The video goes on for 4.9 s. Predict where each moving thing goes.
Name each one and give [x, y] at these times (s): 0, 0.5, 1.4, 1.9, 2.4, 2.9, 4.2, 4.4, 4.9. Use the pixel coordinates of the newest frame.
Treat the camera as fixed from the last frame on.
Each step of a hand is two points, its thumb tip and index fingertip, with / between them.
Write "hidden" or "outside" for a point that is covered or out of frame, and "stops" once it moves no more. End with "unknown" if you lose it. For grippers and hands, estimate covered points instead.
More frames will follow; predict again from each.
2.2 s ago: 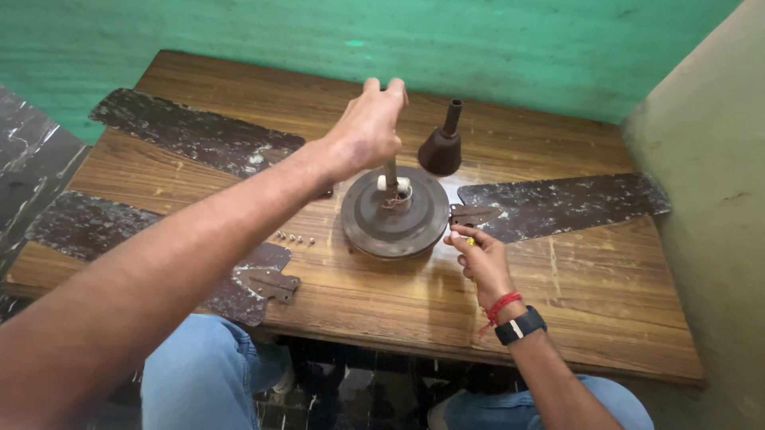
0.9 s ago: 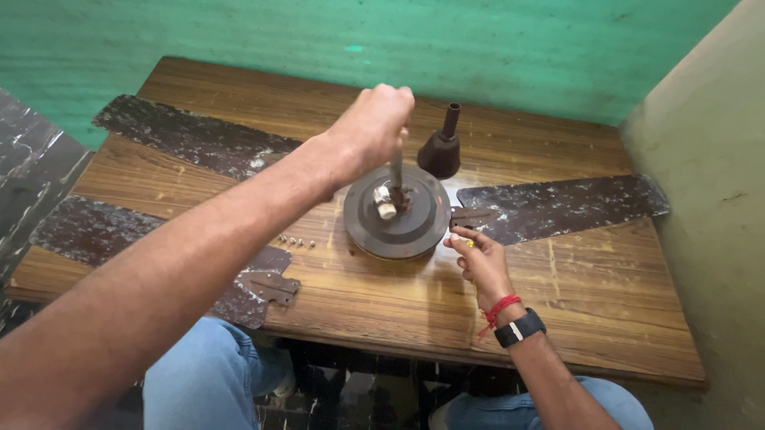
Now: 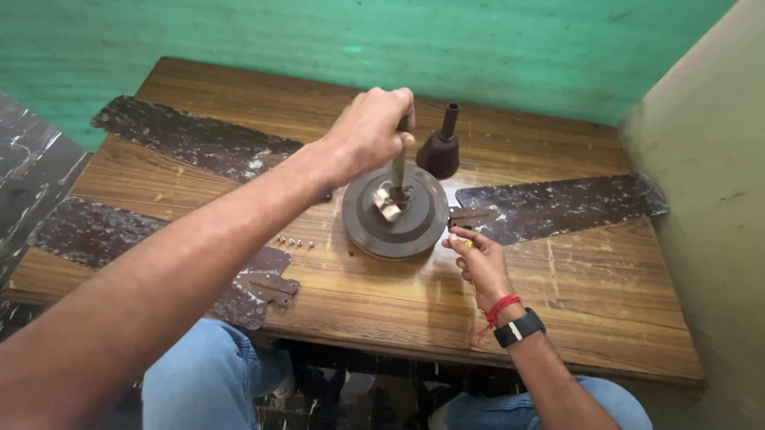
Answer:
ceiling fan motor with downrod: [394, 211] [394, 210] [388, 208] [385, 205] [382, 209] [383, 210] [357, 193] stops
worn brown fan blade: [558, 207] [558, 207] [558, 207] [558, 207] [558, 207] [558, 207] [533, 197] [526, 197] [518, 235]
left hand: [412, 136]/[405, 121] [432, 134]/[412, 81] [425, 141]/[403, 135] [424, 130]/[399, 146] [420, 112]/[404, 155] [428, 119]/[409, 165] [399, 239]/[359, 167] [394, 234]/[365, 169] [393, 234]/[365, 172]
right hand: [452, 240]/[452, 230] [451, 238]/[452, 229] [451, 240]/[450, 230] [452, 240]/[450, 230] [452, 240]/[449, 229] [450, 241]/[447, 233] [446, 229]/[441, 196] [443, 232]/[439, 203] [415, 228]/[421, 197]

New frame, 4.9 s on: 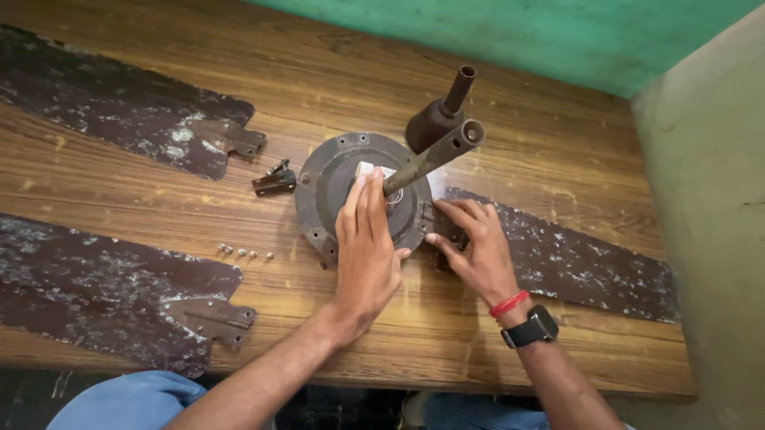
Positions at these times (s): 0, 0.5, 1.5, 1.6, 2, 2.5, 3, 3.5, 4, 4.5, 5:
worn brown fan blade: [557, 258] [563, 262] [558, 250] [563, 251] [575, 263] [569, 258] [563, 254] [569, 252] [561, 260] [561, 259] [568, 259]
small silver screw: [269, 257] [269, 257] [269, 257] [269, 257] [269, 257] [269, 257] [269, 257] [269, 257] [269, 257] [278, 261] [301, 257]
left hand: [404, 249]/[376, 175] [408, 250]/[381, 177] [404, 258]/[373, 174] [411, 254]/[374, 171] [423, 251]/[382, 175] [423, 248]/[379, 177] [424, 243]/[380, 178] [426, 243]/[384, 176] [409, 214]/[365, 163] [272, 271]/[277, 248] [299, 262]/[302, 252]

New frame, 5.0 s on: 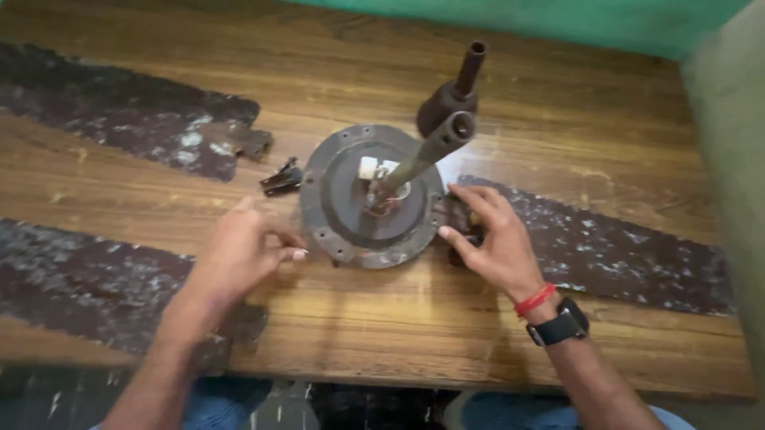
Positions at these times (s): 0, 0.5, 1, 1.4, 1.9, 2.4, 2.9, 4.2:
small yellow-handled screwdriver: [475, 220] [476, 250] [505, 209] [486, 217] [480, 226] [484, 223] [484, 223] [480, 229]
small silver screw: [301, 253] [418, 244] hidden hidden hidden hidden hidden hidden
left hand: [300, 258]/[302, 247] [410, 249]/[413, 233] [404, 264]/[421, 226] [401, 267]/[417, 223] [393, 282]/[417, 237] [399, 280]/[422, 227] stops
right hand: [442, 230]/[451, 185] [430, 247]/[424, 239] [471, 196]/[466, 185] [452, 209]/[455, 186] [440, 227]/[447, 200] [443, 221]/[454, 200] [441, 222]/[455, 199] [439, 234]/[455, 199]

